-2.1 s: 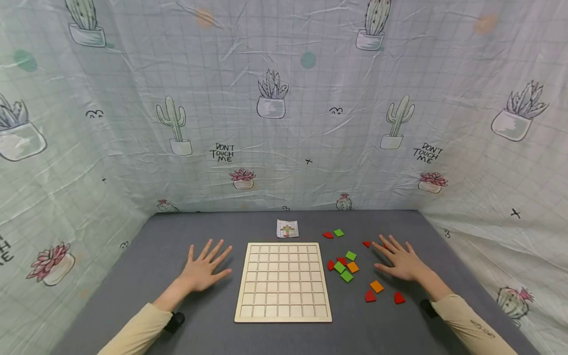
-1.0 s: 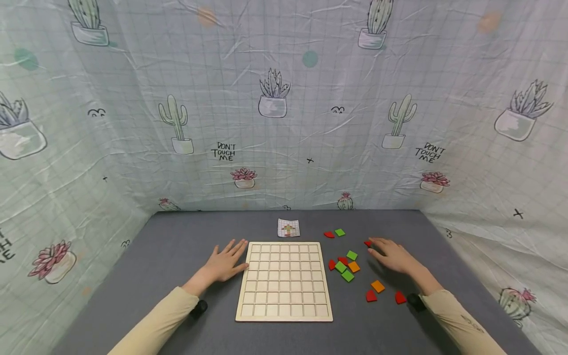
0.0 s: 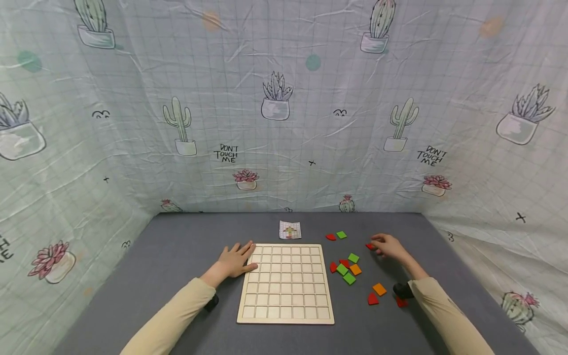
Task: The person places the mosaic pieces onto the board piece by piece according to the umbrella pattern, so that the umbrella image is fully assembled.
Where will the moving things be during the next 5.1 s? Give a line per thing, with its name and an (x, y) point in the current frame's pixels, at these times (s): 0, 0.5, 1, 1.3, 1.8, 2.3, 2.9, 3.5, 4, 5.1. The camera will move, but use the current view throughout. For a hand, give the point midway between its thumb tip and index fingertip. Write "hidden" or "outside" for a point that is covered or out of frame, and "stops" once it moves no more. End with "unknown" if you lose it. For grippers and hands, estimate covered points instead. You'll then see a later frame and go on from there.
red triangle tile: (369, 246) (369, 245) (370, 246) (370, 245) (369, 245) (368, 246) (359, 245) (344, 248) (329, 251) (296, 254)
right hand: (371, 242) (370, 244) (371, 248) (371, 249) (370, 249) (369, 250) (359, 248) (344, 251) (327, 254) (296, 257)

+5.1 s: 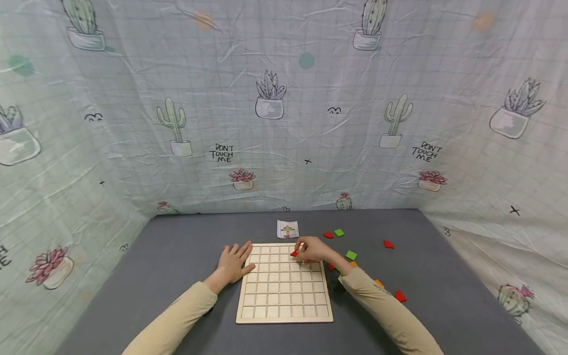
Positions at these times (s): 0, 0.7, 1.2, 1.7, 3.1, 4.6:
red triangle tile: (294, 253) (283, 257) stops
right hand: (294, 256) (283, 259) (284, 261) (282, 260) (295, 257) (344, 237)

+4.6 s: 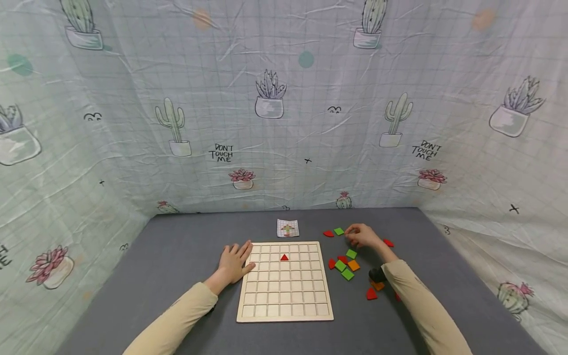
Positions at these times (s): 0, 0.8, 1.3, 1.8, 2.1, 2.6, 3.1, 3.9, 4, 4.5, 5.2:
green square tile: (338, 232) (338, 232) (339, 234) (339, 235) (339, 235) (339, 235) (340, 233) (337, 235) (337, 236) (327, 248) (305, 263)
right hand: (345, 236) (340, 229) (340, 234) (341, 236) (341, 237) (342, 237) (342, 236) (339, 238) (339, 239) (329, 250) (308, 264)

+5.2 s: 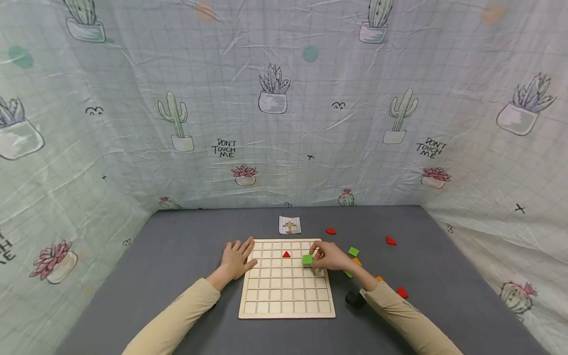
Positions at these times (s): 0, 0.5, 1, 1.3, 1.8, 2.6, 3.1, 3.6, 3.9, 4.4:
green square tile: (307, 259) (294, 260) (287, 261) stops
right hand: (310, 261) (295, 263) (288, 263) (287, 263) (288, 263) (289, 264) (292, 265) (299, 264) (307, 264) (321, 258)

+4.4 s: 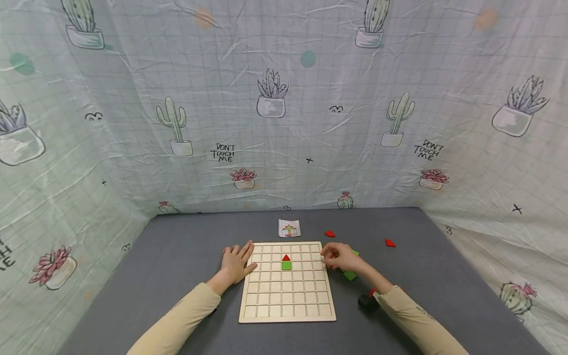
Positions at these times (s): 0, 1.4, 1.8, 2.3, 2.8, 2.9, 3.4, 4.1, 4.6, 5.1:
red quarter-circle tile: (390, 243) (390, 243) (390, 243) (388, 242) (388, 243) (387, 243) (387, 243) (386, 243) (376, 240) (362, 240)
right hand: (321, 260) (376, 246) (387, 247) (389, 245) (387, 246) (387, 247) (388, 248) (385, 247) (375, 244) (360, 244)

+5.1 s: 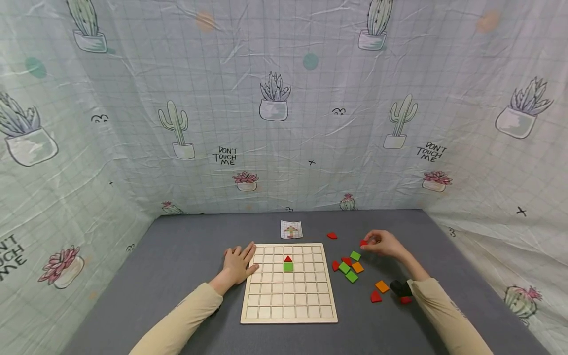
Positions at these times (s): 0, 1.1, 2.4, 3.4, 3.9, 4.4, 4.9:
red quarter-circle tile: (365, 243) (330, 257) (301, 265) stops
right hand: (362, 246) (327, 261) (299, 269) (298, 268) (300, 268) (301, 268) (310, 262)

